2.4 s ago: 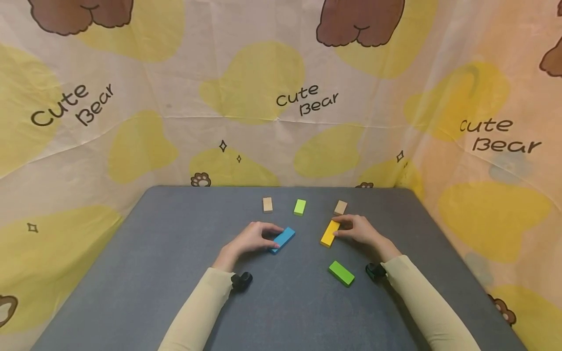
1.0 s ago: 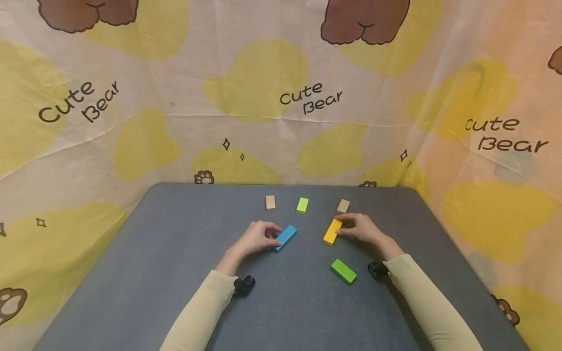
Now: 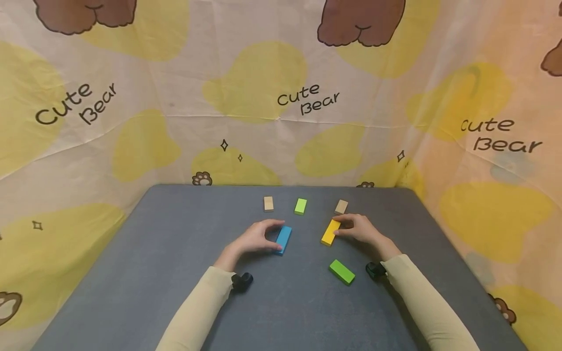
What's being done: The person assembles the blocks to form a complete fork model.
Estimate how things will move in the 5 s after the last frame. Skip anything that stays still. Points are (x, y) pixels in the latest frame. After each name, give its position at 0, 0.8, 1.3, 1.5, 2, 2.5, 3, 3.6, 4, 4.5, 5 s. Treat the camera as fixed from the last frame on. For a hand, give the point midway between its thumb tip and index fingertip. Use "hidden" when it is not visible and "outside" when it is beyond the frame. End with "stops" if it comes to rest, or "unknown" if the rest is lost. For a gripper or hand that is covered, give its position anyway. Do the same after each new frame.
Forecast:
long blue block: (284, 240) (282, 241) (283, 240) (285, 238) (289, 236) (294, 236) (299, 237) (305, 237) (306, 237) (307, 239) (310, 243)
left hand: (280, 236) (281, 240) (281, 239) (283, 237) (288, 235) (293, 236) (298, 236) (303, 236) (305, 236) (306, 237) (309, 241)

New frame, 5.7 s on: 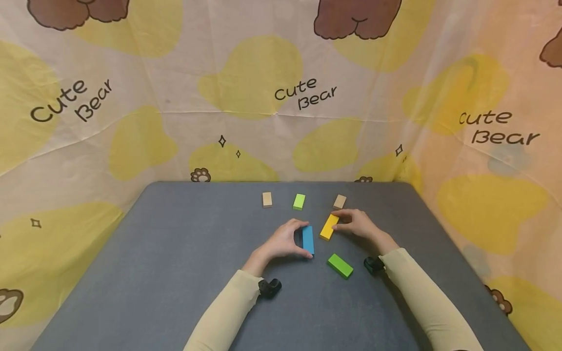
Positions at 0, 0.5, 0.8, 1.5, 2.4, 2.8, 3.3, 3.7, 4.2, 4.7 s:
left hand: (307, 239) (309, 243) (309, 244) (309, 246) (308, 247) (309, 248) (305, 240) (307, 252) (309, 257) (308, 258)

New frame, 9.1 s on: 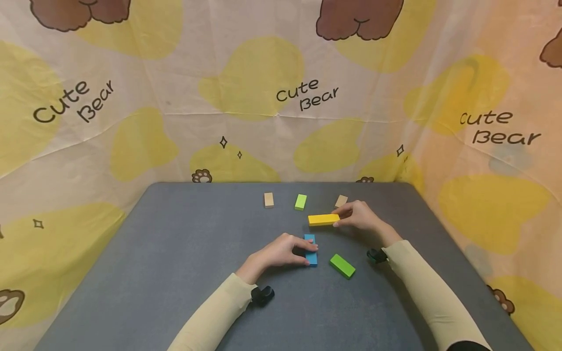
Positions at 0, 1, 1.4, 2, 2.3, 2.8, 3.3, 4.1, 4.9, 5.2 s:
long yellow block: (324, 220) (313, 223) (311, 226) stops
right hand: (330, 220) (318, 223) (317, 225) (315, 229) (315, 230) (316, 233) (315, 232) (316, 232) (334, 236) (338, 242)

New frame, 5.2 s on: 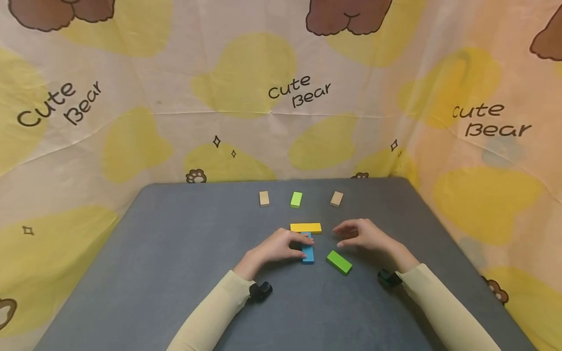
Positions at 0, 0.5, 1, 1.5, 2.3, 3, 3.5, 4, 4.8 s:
long green block: (339, 262) (339, 262) (339, 262) (339, 263) (337, 262) (336, 261) (333, 260) (326, 265) (319, 270)
right hand: (333, 239) (338, 253) (338, 260) (337, 262) (335, 262) (333, 262) (331, 262) (325, 266) (317, 273)

